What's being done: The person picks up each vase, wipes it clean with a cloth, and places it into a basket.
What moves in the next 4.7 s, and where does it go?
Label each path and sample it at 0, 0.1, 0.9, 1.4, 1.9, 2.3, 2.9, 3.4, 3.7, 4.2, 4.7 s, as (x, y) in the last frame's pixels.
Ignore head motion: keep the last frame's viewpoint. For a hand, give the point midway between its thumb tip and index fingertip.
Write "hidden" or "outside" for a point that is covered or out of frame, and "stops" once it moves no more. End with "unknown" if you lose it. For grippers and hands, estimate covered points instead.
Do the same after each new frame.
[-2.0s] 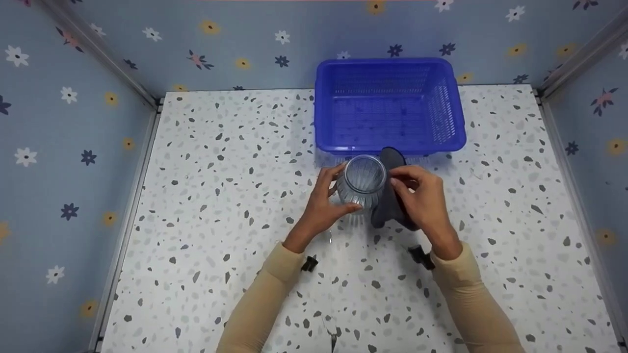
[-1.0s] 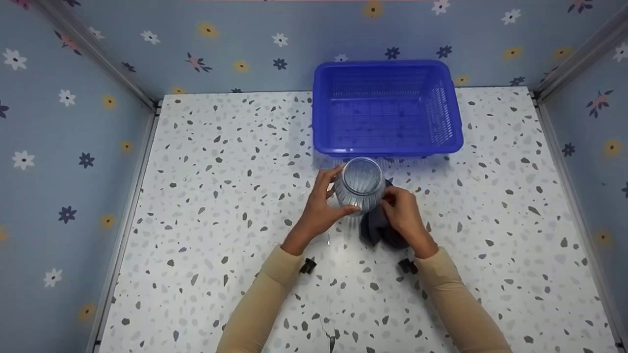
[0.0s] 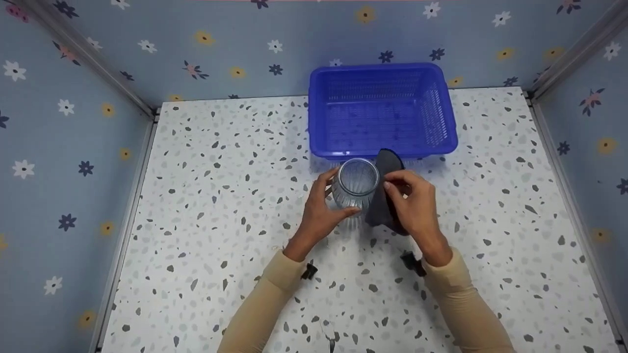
dark gray cloth: (385, 197) (383, 199) (382, 199) (382, 202) (379, 212) (376, 225) (380, 214) (381, 201) (381, 202) (377, 217) (376, 226)
right hand: (378, 176) (376, 176) (374, 179) (376, 180) (376, 188) (368, 198) (374, 189) (374, 179) (376, 181) (373, 192) (368, 198)

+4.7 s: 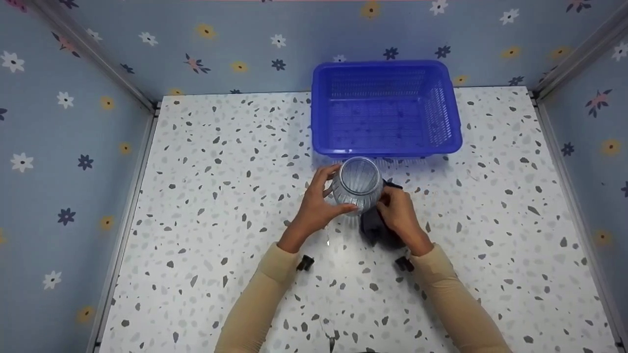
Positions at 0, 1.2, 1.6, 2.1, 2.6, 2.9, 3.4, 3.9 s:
dark gray cloth: (378, 225) (385, 196) (384, 198) (381, 210) (379, 219) (383, 207) (385, 198) (380, 216)
right hand: (370, 197) (378, 176) (380, 180) (376, 189) (372, 194) (378, 186) (378, 177) (376, 190)

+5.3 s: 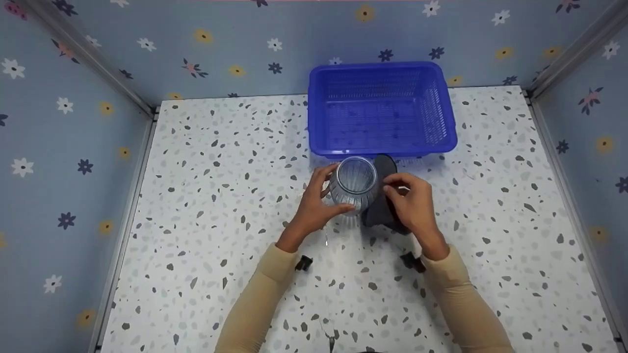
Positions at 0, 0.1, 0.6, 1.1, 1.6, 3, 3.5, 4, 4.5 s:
dark gray cloth: (381, 201) (381, 197) (382, 197) (378, 213) (376, 224) (380, 201) (376, 218) (377, 214) (383, 199)
right hand: (376, 179) (375, 176) (375, 177) (374, 189) (369, 197) (377, 180) (372, 192) (373, 188) (374, 173)

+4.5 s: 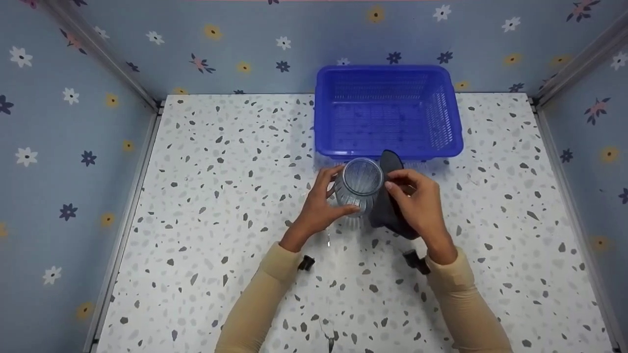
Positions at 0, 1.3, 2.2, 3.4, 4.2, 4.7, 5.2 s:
dark gray cloth: (388, 201) (379, 223) (387, 200) (380, 222) (387, 203) (387, 199) (383, 215)
right hand: (380, 175) (374, 197) (382, 178) (374, 194) (382, 179) (380, 178) (378, 192)

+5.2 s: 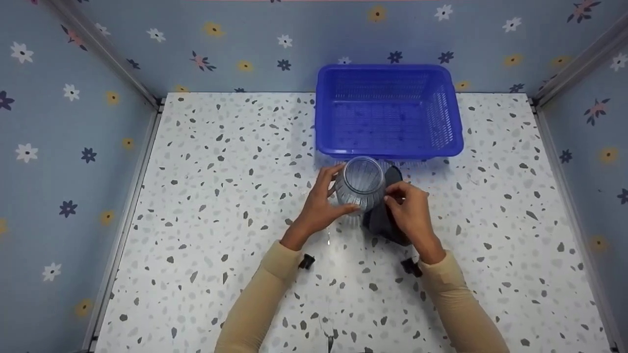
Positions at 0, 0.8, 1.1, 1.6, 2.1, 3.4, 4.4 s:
dark gray cloth: (384, 214) (379, 220) (387, 200) (388, 201) (384, 205) (385, 209) (378, 225)

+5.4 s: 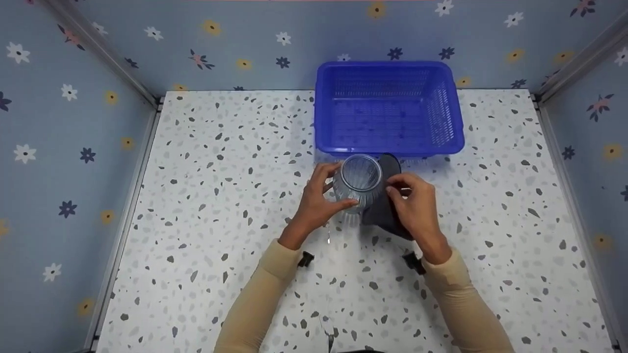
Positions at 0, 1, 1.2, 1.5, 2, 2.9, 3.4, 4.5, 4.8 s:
dark gray cloth: (385, 204) (377, 219) (382, 210) (386, 200) (386, 201) (377, 225) (385, 205) (379, 216) (376, 224)
right hand: (381, 180) (373, 193) (377, 185) (380, 176) (380, 176) (372, 197) (380, 180) (376, 188) (372, 196)

